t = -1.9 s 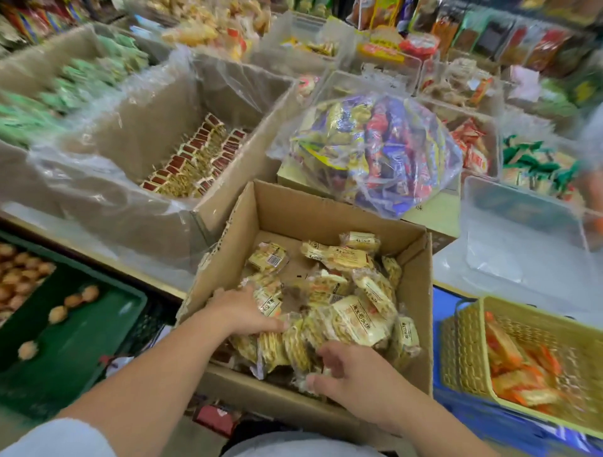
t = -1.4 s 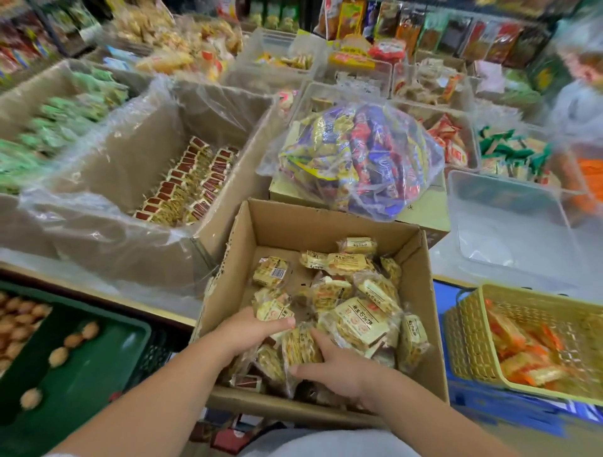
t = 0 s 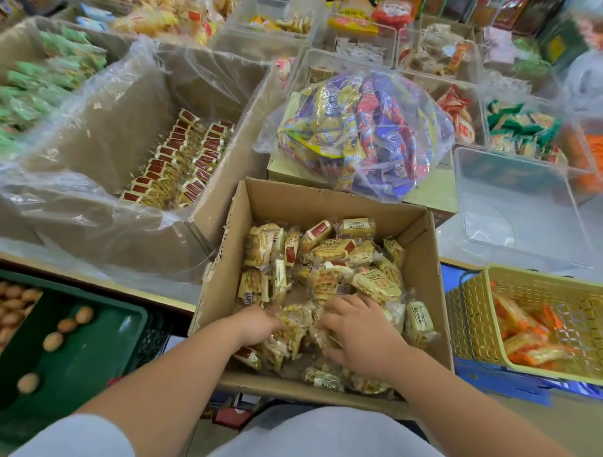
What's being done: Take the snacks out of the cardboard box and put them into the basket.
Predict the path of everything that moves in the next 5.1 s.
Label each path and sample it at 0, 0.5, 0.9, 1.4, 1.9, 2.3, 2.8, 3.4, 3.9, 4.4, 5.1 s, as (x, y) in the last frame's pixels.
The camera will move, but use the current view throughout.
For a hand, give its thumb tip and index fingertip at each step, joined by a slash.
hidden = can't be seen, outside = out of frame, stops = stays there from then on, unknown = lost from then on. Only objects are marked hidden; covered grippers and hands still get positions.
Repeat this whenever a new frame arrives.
bunch of orange-wrapped snack bars: hidden hidden (279, 315) (293, 303) (305, 296) (302, 300) hidden hidden (277, 307) (245, 295) (284, 294)
left hand: (284, 323)/(271, 323) (292, 317)/(263, 310) (291, 335)/(279, 323) (289, 317)/(290, 312) (313, 304)/(305, 300) (307, 313)/(303, 316) (322, 307)/(313, 308) (319, 315)/(310, 316) (275, 315)/(278, 308) (253, 301)/(251, 285) (289, 303)/(287, 282)
right hand: (320, 350)/(316, 324) (375, 318)/(391, 284) (299, 341)/(298, 310) (325, 353)/(321, 335) (330, 355)/(325, 338) (341, 362)/(334, 344) (370, 356)/(377, 320) (359, 346)/(383, 305) (356, 301)/(364, 298) (311, 245)/(296, 264) (339, 389)/(349, 310)

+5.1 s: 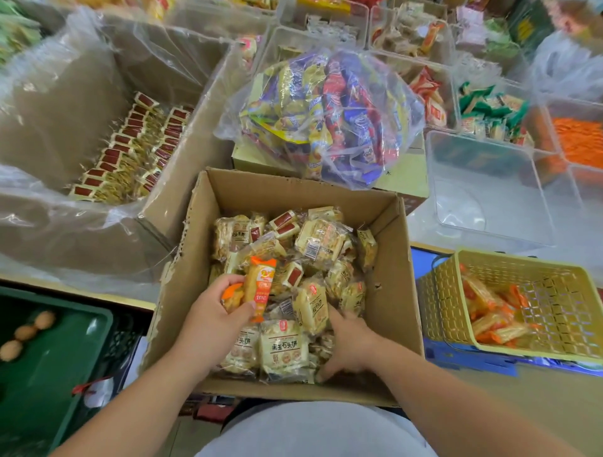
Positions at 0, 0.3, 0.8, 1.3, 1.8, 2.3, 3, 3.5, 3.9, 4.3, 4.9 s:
bunch of orange-wrapped snack bars: (251, 290) (243, 289) (214, 273) (246, 284) (252, 302) (256, 308) (258, 306) (259, 306) (283, 298) (424, 283) (491, 305)
pair of orange-wrapped snack bars: hidden hidden (321, 341) (321, 341) (321, 341) (317, 359) (306, 358) (312, 350) (348, 341) (564, 282) (530, 300)
left hand: (257, 299)/(253, 278) (249, 299)/(246, 279) (222, 287)/(207, 264) (252, 293)/(247, 271) (255, 314)/(253, 294) (257, 322)/(256, 297) (257, 320)/(253, 295) (257, 316)/(255, 293) (288, 303)/(289, 280) (441, 292)/(434, 266) (504, 318)/(511, 301)
right hand: (312, 382)/(324, 300) (308, 348)/(314, 298) (285, 265)/(290, 239) (307, 232)/(339, 200) (342, 351)/(310, 314) (317, 339)/(328, 335) (307, 346)/(313, 333) (299, 359)/(308, 352) (335, 340)/(325, 318) (531, 292)/(525, 274) (520, 303)/(509, 288)

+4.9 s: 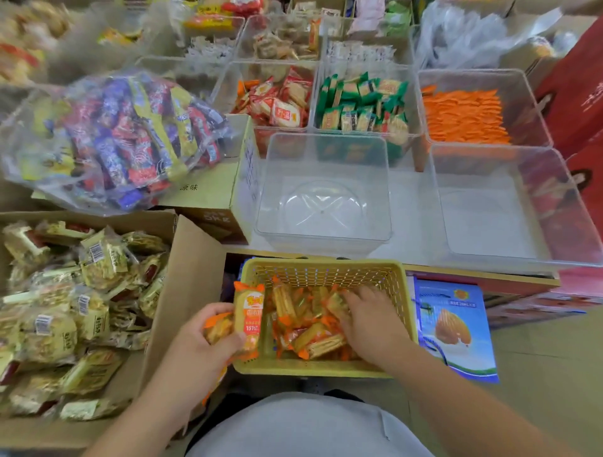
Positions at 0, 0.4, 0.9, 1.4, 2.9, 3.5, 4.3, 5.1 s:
bunch of orange-wrapped snack bars: (239, 323) (297, 305) (258, 320) (258, 320) hidden hidden hidden hidden
pair of orange-wrapped snack bars: hidden hidden hidden hidden (144, 322) (162, 322) (105, 320) (111, 308)
left hand: (245, 337)/(247, 317) (295, 319)/(298, 298) (263, 335)/(255, 299) (103, 329)/(93, 282) (125, 304)/(145, 268) (41, 374)/(57, 341) (91, 277)/(97, 245) (109, 293)/(114, 267)
right hand: (338, 310)/(341, 293) (364, 334)/(365, 308) (330, 311)/(341, 299) (101, 337)/(116, 317) (137, 337)/(160, 326) (146, 302)/(192, 279) (94, 305)/(109, 294) (88, 359)/(97, 323)

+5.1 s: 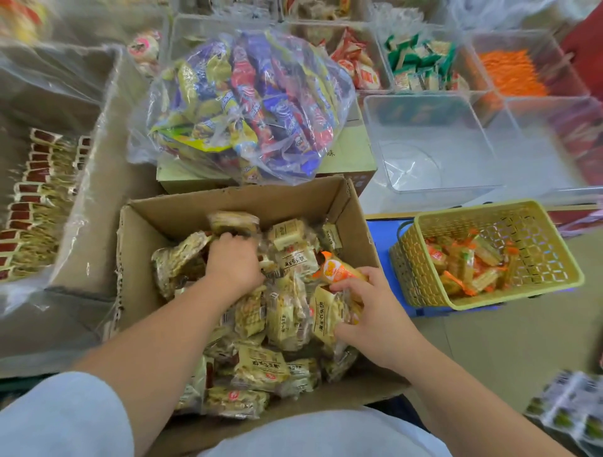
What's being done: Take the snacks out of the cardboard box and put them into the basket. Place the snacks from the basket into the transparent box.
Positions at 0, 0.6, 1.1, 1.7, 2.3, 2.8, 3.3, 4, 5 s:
pair of orange-wrapped snack bars: (339, 273) (379, 272) (482, 236) (480, 242) stops
pale yellow cracker packet: hidden (325, 294) (375, 285) (505, 282) (465, 264) (465, 250) (526, 199) (596, 169) (487, 142)
pale yellow cracker packet: hidden hidden hidden hidden hidden hidden (430, 213) (495, 220) (463, 206)
left hand: (262, 273)/(252, 248) (333, 307)/(317, 276) (391, 292)/(354, 269) (513, 278)/(480, 262) (311, 290)/(286, 271) (268, 302)/(265, 292) (433, 210)/(435, 201) (519, 210)/(472, 212) (475, 196)/(439, 198)
right hand: (334, 325)/(331, 291) (376, 321)/(374, 280) (499, 265)/(503, 246) (563, 287)/(505, 245) (471, 274)/(439, 245) (465, 255)/(439, 238) (548, 206)/(490, 183) (585, 181)/(585, 149) (487, 152)/(482, 141)

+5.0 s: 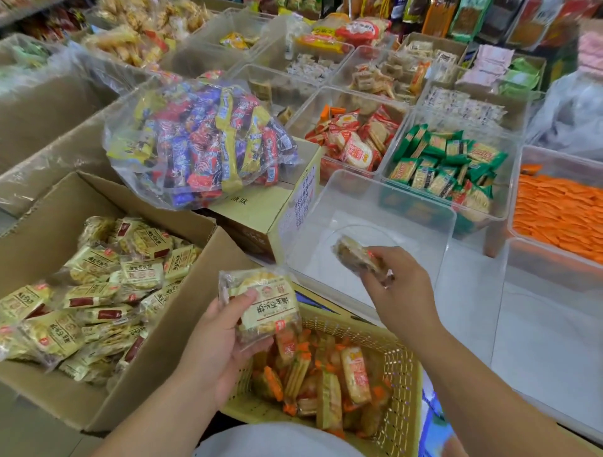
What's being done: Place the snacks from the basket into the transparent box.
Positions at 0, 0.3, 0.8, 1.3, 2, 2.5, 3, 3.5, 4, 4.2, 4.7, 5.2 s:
pale yellow cracker packet: (361, 259) (328, 259) (305, 273) (310, 272) stops
pale yellow cracker packet: (261, 304) (245, 301) (236, 298) (234, 298) (298, 289) (322, 258) (316, 266) stops
pale yellow cracker packet: hidden hidden hidden hidden (256, 307) (246, 304) (239, 301) (301, 298) (303, 305) (316, 302) (341, 244) (314, 264)
left hand: (255, 297)/(254, 284) (234, 295)/(238, 282) (225, 295)/(227, 283) (218, 292)/(227, 283) (237, 286)/(255, 288) (219, 289)/(240, 286) (216, 286)/(235, 285) (276, 278)/(303, 331) (281, 294)/(294, 295) (304, 285)/(315, 296) (311, 286)/(290, 256) (307, 284)/(290, 256)
right hand: (362, 271)/(361, 255) (335, 264)/(336, 261) (308, 269)/(310, 271) (311, 261)/(315, 255) (301, 304)/(294, 270) (318, 254)/(321, 254) (314, 270)/(319, 251) (321, 302)/(312, 298) (311, 331)/(325, 280) (315, 330)/(306, 298) (343, 241)/(345, 239) (305, 264)/(318, 258)

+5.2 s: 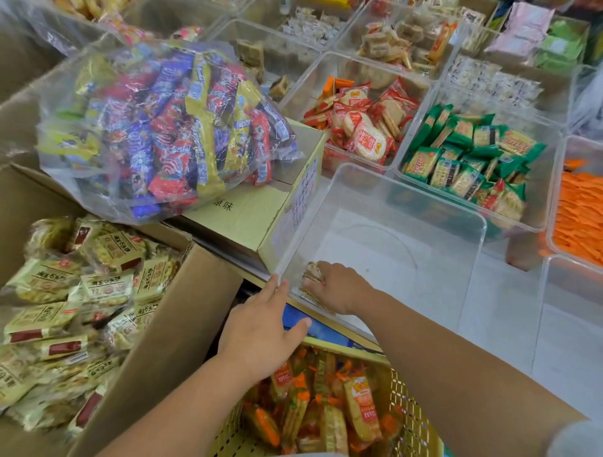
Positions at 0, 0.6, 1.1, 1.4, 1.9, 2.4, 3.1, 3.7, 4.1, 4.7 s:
pale yellow cracker packet: (314, 273) (312, 277) (329, 273) stops
pale yellow cracker packet: hidden hidden hidden hidden (61, 338) outside (100, 379) (292, 337) (329, 322) (339, 238)
bunch of pale yellow cracker packets: hidden hidden hidden hidden hidden outside (106, 412) (226, 362) (274, 332) (253, 307)
left hand: (308, 313)/(286, 273) (196, 384)/(179, 326) (56, 373)/(40, 307) (58, 402)/(98, 328) (53, 357)/(82, 321) outside (130, 418)/(110, 344) (252, 380)/(197, 292) (293, 365)/(254, 265) (257, 320)/(226, 267)
right hand: (304, 279)/(318, 268) (298, 297)/(313, 271) (54, 414)/(82, 351) (57, 416)/(102, 366) (67, 410)/(96, 366) (63, 413)/(95, 360) (33, 426)/(159, 314) (298, 335)/(328, 281) (320, 323)/(313, 278) (334, 252)/(346, 231)

